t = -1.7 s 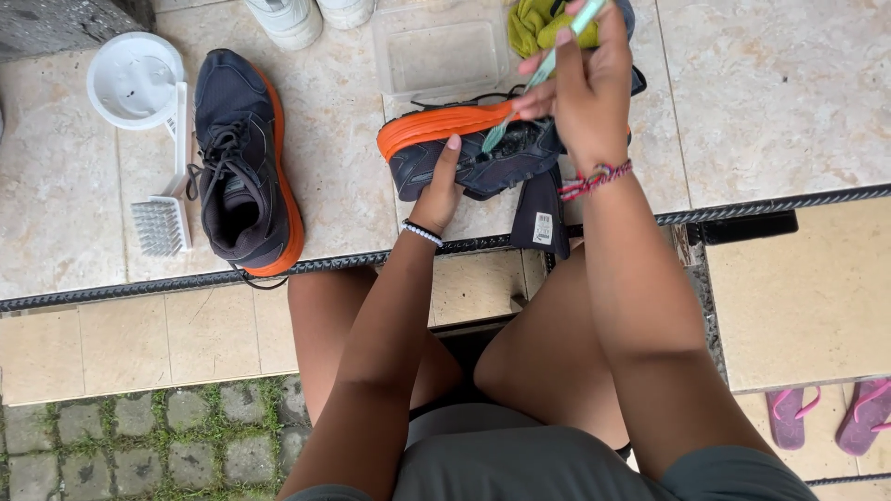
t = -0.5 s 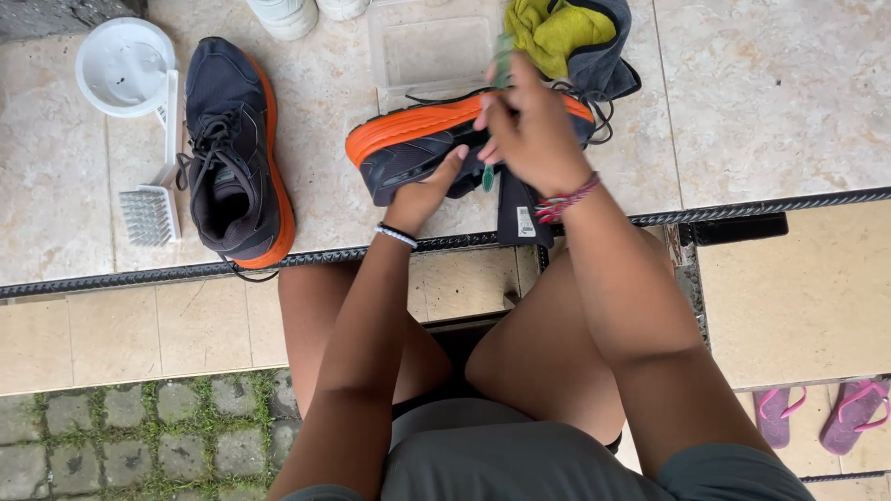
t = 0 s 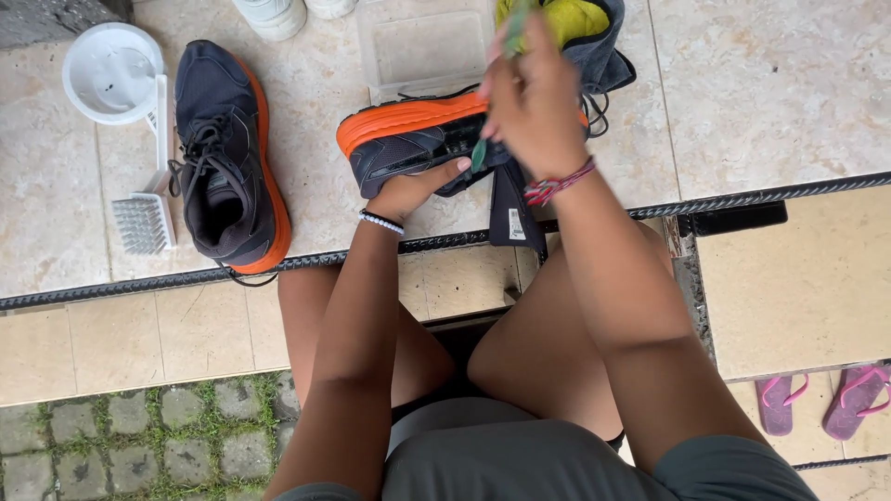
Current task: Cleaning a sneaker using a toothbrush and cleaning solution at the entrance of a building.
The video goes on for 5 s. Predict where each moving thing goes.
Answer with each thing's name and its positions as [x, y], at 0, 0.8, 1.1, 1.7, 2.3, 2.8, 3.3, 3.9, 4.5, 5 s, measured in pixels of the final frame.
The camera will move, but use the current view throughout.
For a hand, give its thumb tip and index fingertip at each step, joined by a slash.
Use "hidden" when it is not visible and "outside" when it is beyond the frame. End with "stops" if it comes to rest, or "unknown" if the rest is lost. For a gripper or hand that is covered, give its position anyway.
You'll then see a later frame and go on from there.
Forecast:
navy sneaker with orange sole: [459, 135] [468, 144] [465, 137] [456, 138] [458, 145] [459, 146] [455, 145] [444, 148] [434, 149] [452, 156]
green toothbrush: [501, 84] [532, 71] [516, 77] [458, 135] [496, 72] [480, 82] [473, 83] [456, 69] [457, 108] [476, 78]
left hand: [467, 161]/[462, 154] [441, 142]/[444, 122] [429, 134]/[454, 120] [425, 139]/[452, 131] [448, 156]/[438, 149] [444, 151]/[436, 138] [444, 151]/[440, 137] [466, 139]/[429, 151] [461, 140]/[439, 137] [456, 158]/[447, 153]
right hand: [503, 58]/[496, 56] [552, 41]/[542, 33] [526, 52]/[527, 39] [470, 95]/[463, 98] [506, 54]/[485, 66] [471, 76]/[472, 76] [466, 74]/[472, 79] [450, 75]/[449, 72] [443, 98]/[449, 95] [473, 79]/[472, 74]

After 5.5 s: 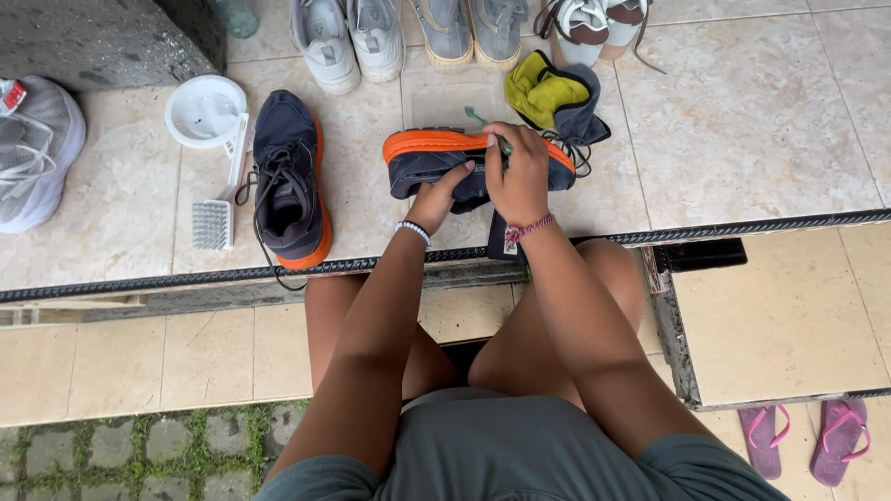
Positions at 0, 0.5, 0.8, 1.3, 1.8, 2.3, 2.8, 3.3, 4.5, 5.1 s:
navy sneaker with orange sole: [476, 160] [486, 161] [497, 156] [502, 159] [505, 155] [502, 163] stops
green toothbrush: [490, 131] [487, 127] [454, 158] [447, 138] [442, 136] [457, 125] [446, 161] [447, 156] [483, 117] [470, 138]
left hand: [485, 150]/[461, 147] [456, 142]/[457, 150] [467, 157]/[471, 178] [465, 155]/[467, 165] [464, 150]/[462, 151] [462, 161]/[456, 155] [471, 163]/[468, 183] [467, 158]/[464, 182] [465, 159]/[462, 175] [468, 152]/[473, 168]
right hand: [493, 135]/[485, 128] [516, 123]/[494, 120] [463, 142]/[458, 140] [455, 124]/[450, 133] [449, 116]/[444, 123] [467, 109]/[456, 107] [451, 143]/[449, 138] [447, 144]/[443, 137] [489, 111]/[483, 107] [482, 120]/[477, 113]

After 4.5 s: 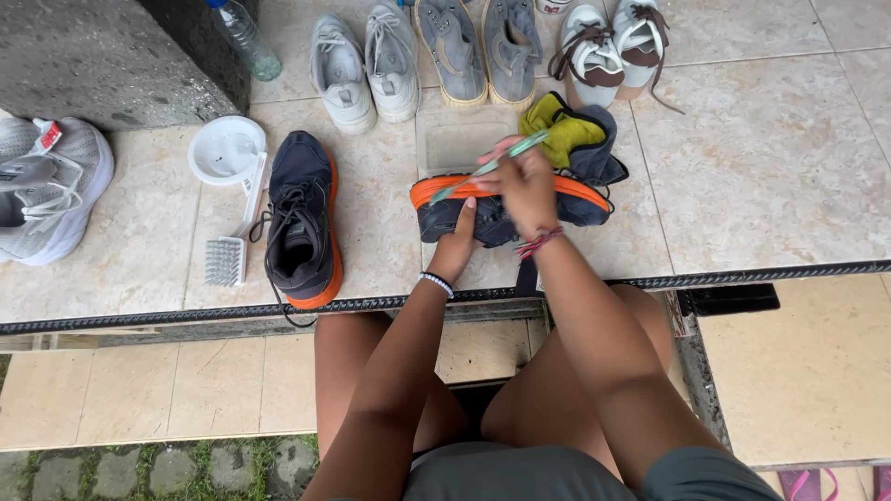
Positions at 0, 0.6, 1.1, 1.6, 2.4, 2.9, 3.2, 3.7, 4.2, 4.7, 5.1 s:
green toothbrush: [489, 167] [477, 187] [488, 185] [459, 198] [476, 169] [450, 202] [464, 194] [453, 203] [491, 161] [480, 180] [475, 189]
right hand: [495, 161]/[489, 157] [488, 170]/[483, 163] [493, 173]/[494, 160] [466, 178]/[467, 171] [473, 166]/[476, 163] [458, 190]/[460, 185] [464, 187]/[465, 182] [460, 185]/[463, 181] [493, 155]/[495, 148] [482, 170]/[482, 167] [483, 175]/[481, 170]

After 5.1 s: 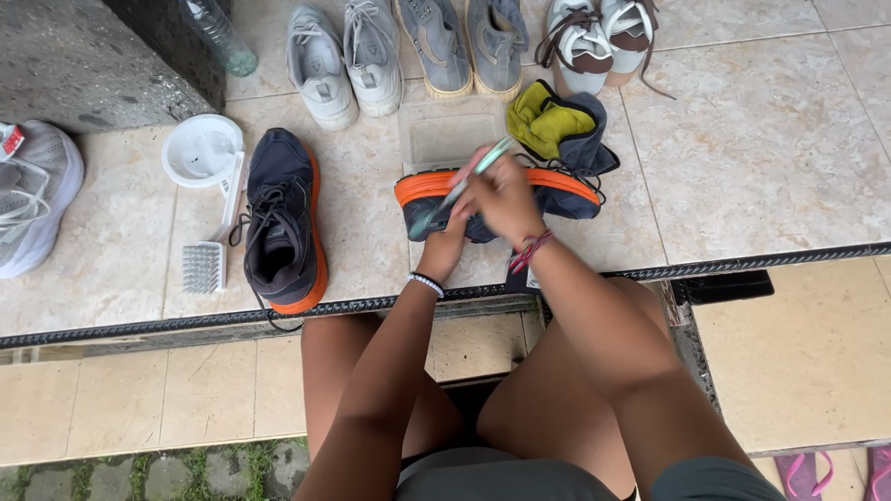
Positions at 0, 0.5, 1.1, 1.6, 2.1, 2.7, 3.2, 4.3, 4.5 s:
green toothbrush: [461, 186] [467, 183] [477, 180] [508, 151] [509, 146] [502, 146] [488, 175] [493, 179] [523, 146]
left hand: [474, 205]/[464, 222] [473, 201]/[463, 219] [483, 212]/[478, 211] [449, 220]/[463, 216] [442, 196]/[461, 188] [456, 197]/[455, 190] [464, 215]/[462, 212] [482, 216]/[463, 217] [482, 218]/[462, 219]
right hand: [468, 172]/[466, 166] [478, 159]/[479, 145] [485, 162]/[513, 106] [516, 140]/[547, 86] [519, 136]/[561, 75] [501, 139]/[533, 87] [492, 159]/[507, 116] [500, 165]/[506, 128] [525, 144]/[535, 108]

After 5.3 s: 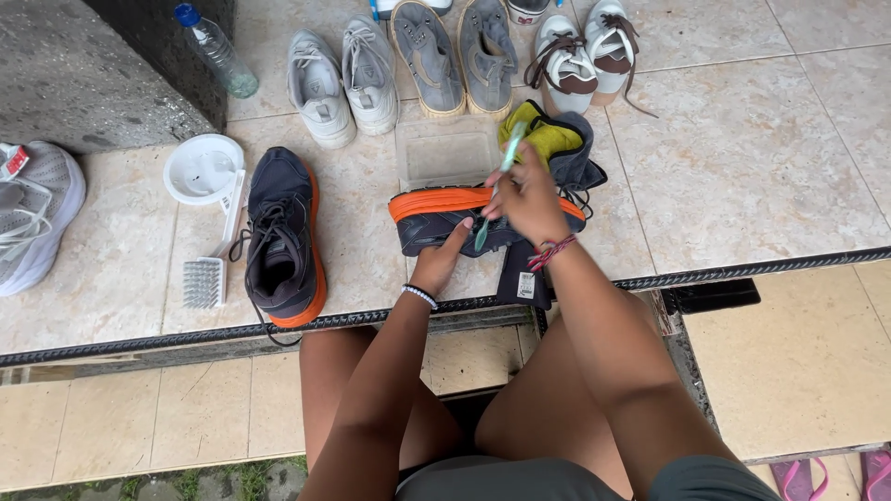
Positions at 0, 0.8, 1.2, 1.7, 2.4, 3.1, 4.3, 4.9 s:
green toothbrush: [498, 186] [498, 189] [488, 192] [515, 157] [533, 155] [536, 167] [519, 169] [503, 191]
right hand: [501, 178]/[504, 147] [501, 176]/[504, 147] [493, 177]/[494, 150] [514, 159]/[521, 124] [530, 158]/[543, 118] [535, 166]/[538, 141] [526, 166]/[527, 144] [510, 174]/[508, 158]

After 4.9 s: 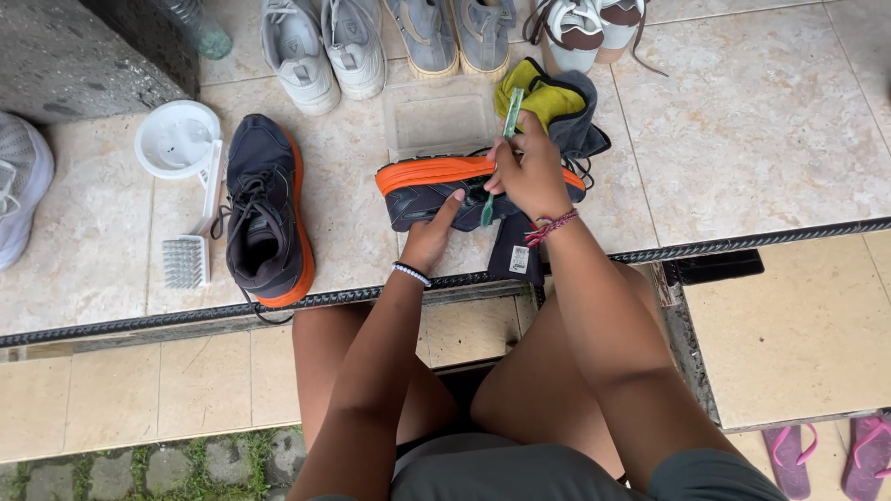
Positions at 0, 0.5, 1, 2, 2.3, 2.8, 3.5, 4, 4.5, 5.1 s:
green toothbrush: [501, 156] [509, 134] [479, 167] [501, 151] [511, 140] [476, 161] [523, 120] [480, 135] [483, 137] [420, 200]
left hand: [471, 191]/[455, 193] [465, 193]/[453, 190] [458, 200]/[450, 189] [458, 187]/[458, 176] [457, 188]/[462, 193] [455, 184]/[463, 187] [425, 180]/[449, 172] [438, 178]/[447, 176] [454, 191]/[447, 175] [441, 201]/[452, 205]
right hand: [509, 137]/[506, 119] [509, 128]/[511, 107] [486, 152]/[483, 132] [497, 138]/[502, 131] [505, 129]/[509, 123] [482, 143]/[484, 132] [549, 104]/[538, 101] [497, 128]/[492, 124] [482, 128]/[482, 127] [431, 187]/[427, 180]

